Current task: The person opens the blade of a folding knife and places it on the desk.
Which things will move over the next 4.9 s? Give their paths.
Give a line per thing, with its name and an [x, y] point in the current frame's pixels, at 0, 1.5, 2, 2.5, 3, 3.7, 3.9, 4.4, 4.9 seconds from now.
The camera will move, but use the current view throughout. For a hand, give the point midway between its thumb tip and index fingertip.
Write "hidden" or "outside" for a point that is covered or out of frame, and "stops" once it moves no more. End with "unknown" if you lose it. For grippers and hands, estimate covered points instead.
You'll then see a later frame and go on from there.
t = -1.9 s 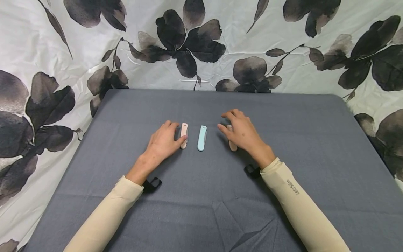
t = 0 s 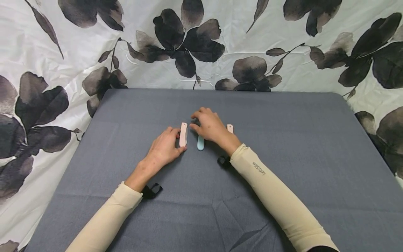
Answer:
pink folding knife: [183, 134] [184, 130] [183, 127] [181, 122] stops
left hand: [188, 139] [190, 136] [189, 131] [185, 124] [185, 122] [186, 125] stops

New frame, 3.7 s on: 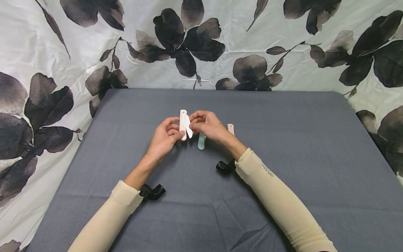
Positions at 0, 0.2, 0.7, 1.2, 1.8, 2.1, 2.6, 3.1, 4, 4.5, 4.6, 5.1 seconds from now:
left hand: [187, 125] [187, 125] [187, 126] [187, 126] [187, 126] [187, 125] [188, 127] [189, 129] [188, 130] [190, 131] [191, 132] [191, 135]
right hand: [193, 124] [194, 124] [196, 122] [197, 129] [200, 125] [202, 119] [205, 115] [205, 111] [199, 105] [198, 106] [196, 106] [193, 108]

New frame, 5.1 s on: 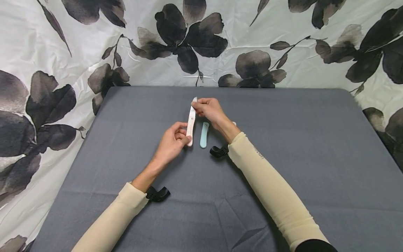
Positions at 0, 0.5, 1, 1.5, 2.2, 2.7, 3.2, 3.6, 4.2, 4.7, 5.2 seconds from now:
pink folding knife: [191, 126] [193, 136] [184, 126] [183, 121] [184, 123] [185, 124] [183, 115] stops
left hand: [195, 132] [193, 129] [191, 133] [189, 135] [190, 137] [189, 138] [190, 131] [198, 132] [207, 140] [206, 142] [207, 135]
right hand: [196, 105] [197, 99] [195, 100] [194, 104] [193, 107] [194, 108] [197, 106] [207, 107] [210, 120] [210, 123] [209, 117]

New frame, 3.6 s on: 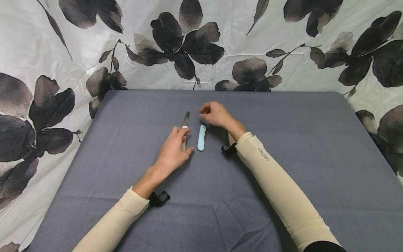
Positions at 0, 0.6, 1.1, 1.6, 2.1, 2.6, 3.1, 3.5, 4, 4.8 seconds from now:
light blue folding knife: [201, 138] [202, 139] [202, 140] [201, 133] [200, 129] stops
left hand: [197, 140] [206, 147] [205, 149] [206, 142] [204, 135] stops
right hand: [205, 114] [209, 127] [209, 130] [207, 125] [207, 126] [205, 128] [206, 130] [208, 130] [205, 132] [208, 133]

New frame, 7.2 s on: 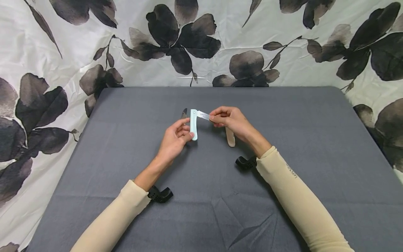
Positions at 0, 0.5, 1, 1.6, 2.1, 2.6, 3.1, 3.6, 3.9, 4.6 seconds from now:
light blue folding knife: [193, 123] [194, 121] [193, 124] [194, 127] [196, 129] stops
left hand: [198, 126] [198, 123] [197, 127] [198, 131] [199, 134] [199, 134] [201, 135] [202, 135] [204, 136] [202, 142]
right hand: [214, 117] [216, 117] [216, 113] [213, 109] [211, 108] [208, 108] [206, 107] [205, 107] [207, 106] [208, 108]

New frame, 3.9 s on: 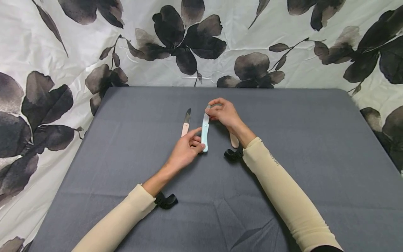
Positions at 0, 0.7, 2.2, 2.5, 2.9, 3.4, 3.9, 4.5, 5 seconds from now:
left hand: [208, 137] [207, 143] [209, 142] [208, 142] [214, 139] [225, 143] [230, 144] [234, 149] [235, 146]
right hand: [212, 107] [213, 109] [215, 110] [217, 110] [226, 108] [232, 115] [233, 122] [235, 124] [235, 125]

